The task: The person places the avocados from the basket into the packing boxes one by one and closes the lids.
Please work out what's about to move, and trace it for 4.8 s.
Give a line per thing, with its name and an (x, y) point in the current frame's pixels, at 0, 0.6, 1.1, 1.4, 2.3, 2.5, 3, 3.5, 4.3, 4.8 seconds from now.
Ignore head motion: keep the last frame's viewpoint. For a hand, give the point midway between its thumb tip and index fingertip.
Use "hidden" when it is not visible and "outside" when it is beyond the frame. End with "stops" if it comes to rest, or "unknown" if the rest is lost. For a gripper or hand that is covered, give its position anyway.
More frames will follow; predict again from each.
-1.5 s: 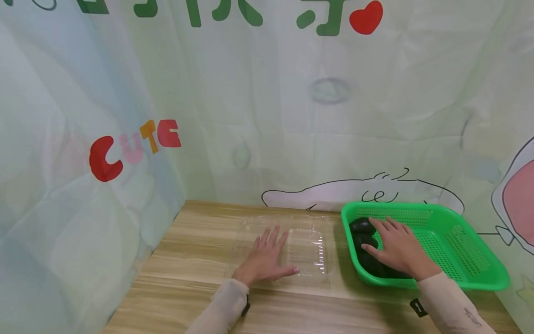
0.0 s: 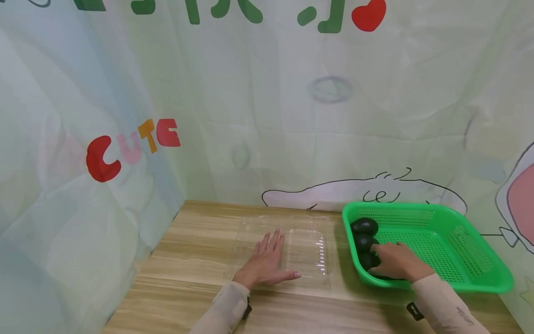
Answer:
dark green avocado: (370, 262) (368, 260) (367, 261) (367, 261) (368, 260) (368, 261) (370, 258) (373, 251) (376, 247) (373, 247)
right hand: (358, 262) (357, 264) (357, 265) (357, 264) (357, 264) (357, 264) (357, 258) (357, 248) (362, 240) (360, 239)

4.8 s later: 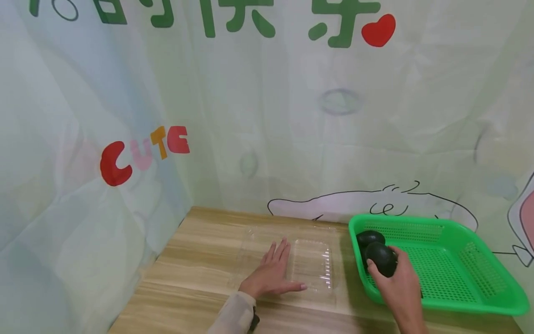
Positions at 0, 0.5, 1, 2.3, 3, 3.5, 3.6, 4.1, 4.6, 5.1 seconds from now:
dark green avocado: (381, 259) (370, 258) (348, 253) (308, 266) (300, 275) (301, 274) (302, 274) (305, 274) stops
right hand: (368, 251) (355, 249) (335, 246) (296, 262) (286, 265) (287, 265) (288, 265) (292, 262) (306, 257) (326, 249)

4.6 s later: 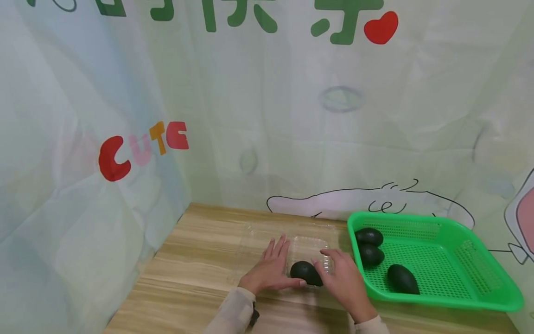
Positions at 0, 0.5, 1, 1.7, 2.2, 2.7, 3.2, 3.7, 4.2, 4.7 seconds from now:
dark green avocado: (402, 279) (402, 279) (402, 279) (402, 279) (402, 279) (398, 276) (396, 274) (393, 274) stops
right hand: (305, 254) (325, 246) (358, 241) (380, 250) (381, 258) (381, 272) (380, 276) stops

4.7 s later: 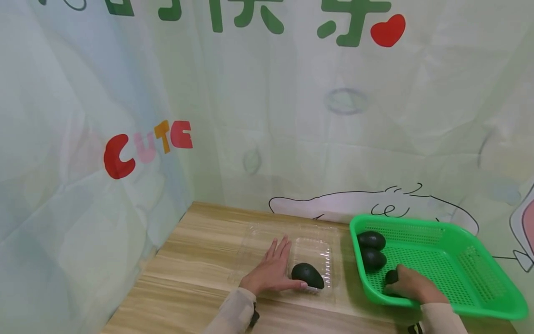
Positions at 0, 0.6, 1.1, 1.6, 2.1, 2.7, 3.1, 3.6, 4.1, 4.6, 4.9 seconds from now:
dark green avocado: (393, 277) (395, 274) (393, 263) (392, 257) (384, 254) (366, 254) (359, 253) (351, 252) (347, 252) (338, 255) (332, 258)
right hand: (377, 281) (380, 278) (378, 266) (378, 256) (370, 252) (354, 252) (347, 252) (339, 252) (335, 249) (325, 253) (319, 258)

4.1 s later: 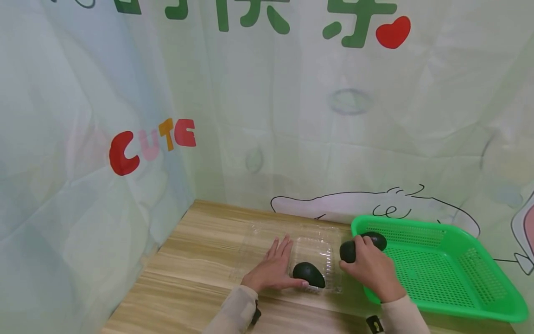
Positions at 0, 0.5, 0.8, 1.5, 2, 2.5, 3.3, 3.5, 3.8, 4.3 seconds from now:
dark green avocado: (349, 251) (340, 255) (334, 257) (324, 266) (321, 266) stops
right hand: (336, 249) (327, 252) (321, 257) (310, 266) (308, 266) (307, 267) (305, 271) stops

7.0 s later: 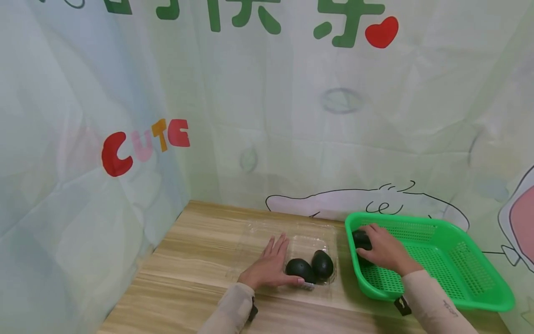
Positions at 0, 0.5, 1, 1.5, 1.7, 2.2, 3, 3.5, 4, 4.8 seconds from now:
dark green avocado: (362, 238) (364, 238) (362, 238) (360, 237) (361, 236) (359, 236) (358, 240) (358, 239) (364, 234) (371, 226)
right hand: (346, 238) (351, 239) (351, 240) (350, 239) (350, 238) (352, 236) (348, 242) (349, 242) (355, 240) (359, 227)

